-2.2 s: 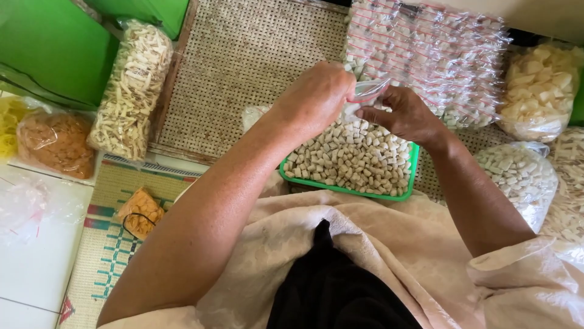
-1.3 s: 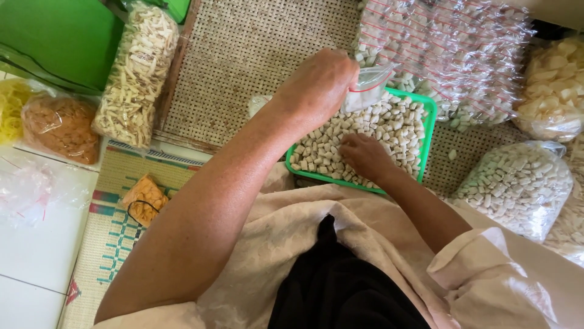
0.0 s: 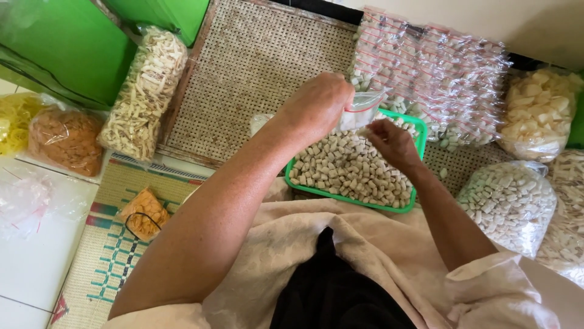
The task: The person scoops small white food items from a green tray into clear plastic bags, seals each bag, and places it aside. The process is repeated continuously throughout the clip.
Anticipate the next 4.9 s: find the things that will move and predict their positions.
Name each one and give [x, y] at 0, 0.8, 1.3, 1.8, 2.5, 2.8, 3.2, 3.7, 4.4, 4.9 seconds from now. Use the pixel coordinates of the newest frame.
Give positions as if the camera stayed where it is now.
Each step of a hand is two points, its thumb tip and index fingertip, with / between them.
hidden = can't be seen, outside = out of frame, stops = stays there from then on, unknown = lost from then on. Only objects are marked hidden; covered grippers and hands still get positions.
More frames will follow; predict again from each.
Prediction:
small clear zip bag with red seal: [361, 110] [363, 114] [365, 107] [373, 107] [386, 90] [386, 91] [389, 98] [388, 100] [381, 103] [378, 107]
left hand: [342, 105]/[343, 113] [350, 117]/[350, 117] [345, 110]/[346, 120] [350, 104]/[353, 116] [370, 111]/[380, 63] [369, 109]/[381, 60] [367, 111]/[389, 69] [372, 112]/[382, 79] [376, 105]/[376, 92] [369, 111]/[382, 77]
right hand: [366, 137]/[370, 129] [368, 100]/[369, 91] [392, 94]/[388, 80] [359, 130]/[366, 102] [374, 114]/[370, 96] [378, 112]/[396, 90] [384, 107]/[402, 82] [390, 104]/[404, 93] [385, 106]/[401, 90] [390, 107]/[389, 103]

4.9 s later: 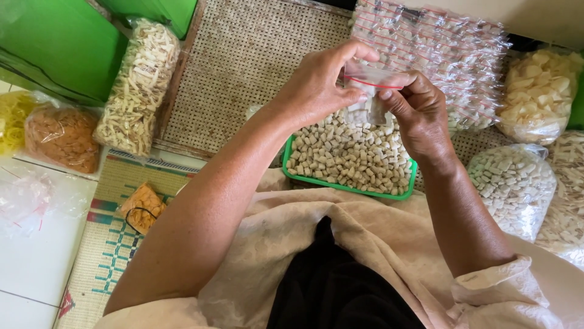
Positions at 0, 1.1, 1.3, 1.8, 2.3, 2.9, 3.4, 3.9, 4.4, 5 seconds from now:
small clear zip bag with red seal: [370, 93] [374, 94] [371, 92] [366, 85] [351, 88] [346, 86] [363, 99] [383, 115] [377, 122] [379, 122]
small white food piece: hidden hidden hidden hidden hidden hidden [410, 61] [394, 85] hidden hidden
left hand: [361, 98]/[374, 61] [359, 91]/[368, 81] [355, 84]/[369, 76] [345, 81]/[352, 77] [337, 85]/[338, 79] [331, 90]/[335, 80] [350, 95]/[355, 90] [372, 102]/[374, 103] [366, 107]/[370, 102] [373, 113]/[377, 100]
right hand: [382, 93]/[381, 88] [382, 91]/[384, 85] [380, 90]/[384, 82] [387, 102]/[387, 99] [376, 131]/[369, 128] [369, 135]/[369, 129] [414, 58]/[424, 56] [401, 88]/[410, 82] [391, 108]/[393, 99] [394, 114]/[382, 106]

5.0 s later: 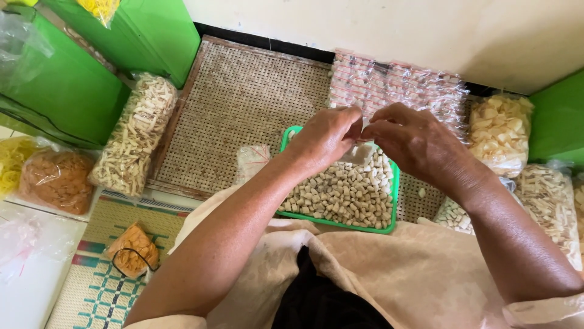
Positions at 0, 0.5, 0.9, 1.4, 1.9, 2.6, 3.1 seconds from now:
small clear zip bag with red seal: [360, 148] [362, 149] [361, 144] [363, 142] [361, 142] [365, 84] [333, 122]
left hand: [354, 141]/[356, 130] [355, 140]/[358, 133] [353, 139]/[363, 120] [355, 141]/[361, 130] [354, 129]/[369, 104] [271, 125]/[256, 79] [176, 118]/[142, 85]
right hand: [371, 140]/[360, 134] [381, 141]/[361, 132] [378, 131]/[369, 127] [379, 138]/[382, 137] [378, 140]/[373, 126] [377, 79]/[382, 74] [339, 120]/[338, 119]

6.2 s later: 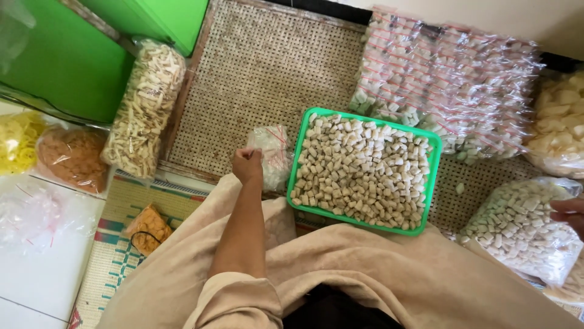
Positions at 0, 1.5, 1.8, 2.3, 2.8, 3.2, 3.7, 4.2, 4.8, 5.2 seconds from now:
small clear zip bag with red seal: [265, 151] [472, 83] [462, 95] [444, 106] [428, 115] [408, 69] [402, 60] [420, 56] [422, 53] [422, 64]
left hand: [259, 151]/[254, 153] [444, 110]/[474, 61] [445, 92]/[449, 95] [428, 106]/[450, 75] [400, 123]/[410, 120] [382, 85]/[381, 71] [372, 75]/[374, 69] [374, 83]/[386, 75] [382, 79]/[388, 65] [391, 78]/[392, 72]
right hand: [566, 213]/[553, 201] [477, 88]/[470, 85] [488, 98]/[487, 95] [461, 114]/[451, 109] [435, 117]/[433, 112] [382, 128]/[377, 123] [359, 162]/[344, 149] [378, 153]/[365, 148] [394, 152]/[380, 145] [378, 136]/[380, 140]

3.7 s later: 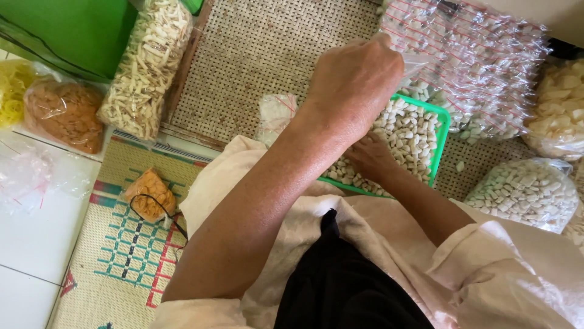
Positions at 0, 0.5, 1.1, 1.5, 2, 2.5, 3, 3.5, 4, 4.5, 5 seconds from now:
small clear zip bag with red seal: [411, 69] [429, 67] [431, 64] [430, 75] [412, 69] [426, 101] [426, 110] [437, 98] [443, 103] [451, 97] [449, 107]
left hand: [377, 82]/[381, 75] [379, 89]/[392, 83] [388, 86]/[396, 73] [397, 86]/[398, 80] [385, 92]/[417, 70] [399, 108]/[403, 112] [403, 115]/[404, 112] [420, 106]/[418, 105] [437, 108]/[436, 105] [436, 104]/[436, 101] [434, 103]/[437, 106]
right hand: [352, 161]/[337, 148] [371, 153]/[358, 147] [387, 153]/[374, 146] [372, 137]/[375, 141] [366, 129]/[368, 126] [441, 104]/[458, 86] [434, 111]/[433, 99] [448, 118]/[451, 83] [431, 113]/[432, 108] [435, 114]/[430, 98] [420, 124]/[469, 141]

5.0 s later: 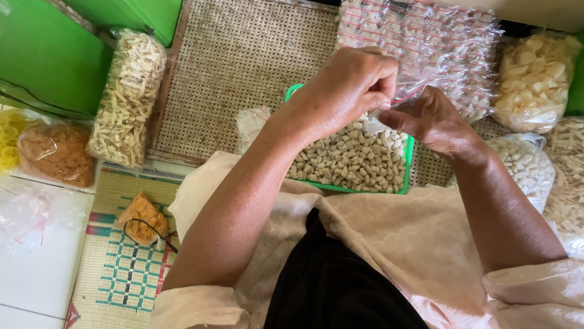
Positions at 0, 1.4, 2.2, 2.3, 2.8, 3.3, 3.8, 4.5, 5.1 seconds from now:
small clear zip bag with red seal: [396, 101] [393, 93] [385, 100] [379, 95] [370, 89] stops
left hand: [381, 99]/[380, 102] [373, 93]/[369, 95] [363, 92]/[364, 99] [355, 89]/[359, 96] [338, 89]/[350, 94] [336, 90]/[349, 97] [337, 95]/[349, 98] [341, 94]/[349, 101] [338, 89]/[351, 96]
right hand: [378, 120]/[423, 130] [373, 129]/[364, 111] [371, 126]/[369, 122] [372, 123]/[372, 113] [356, 150]/[355, 141] [354, 148]/[351, 141] [350, 151]/[351, 145] [347, 150]/[347, 145] [344, 159]/[346, 149]

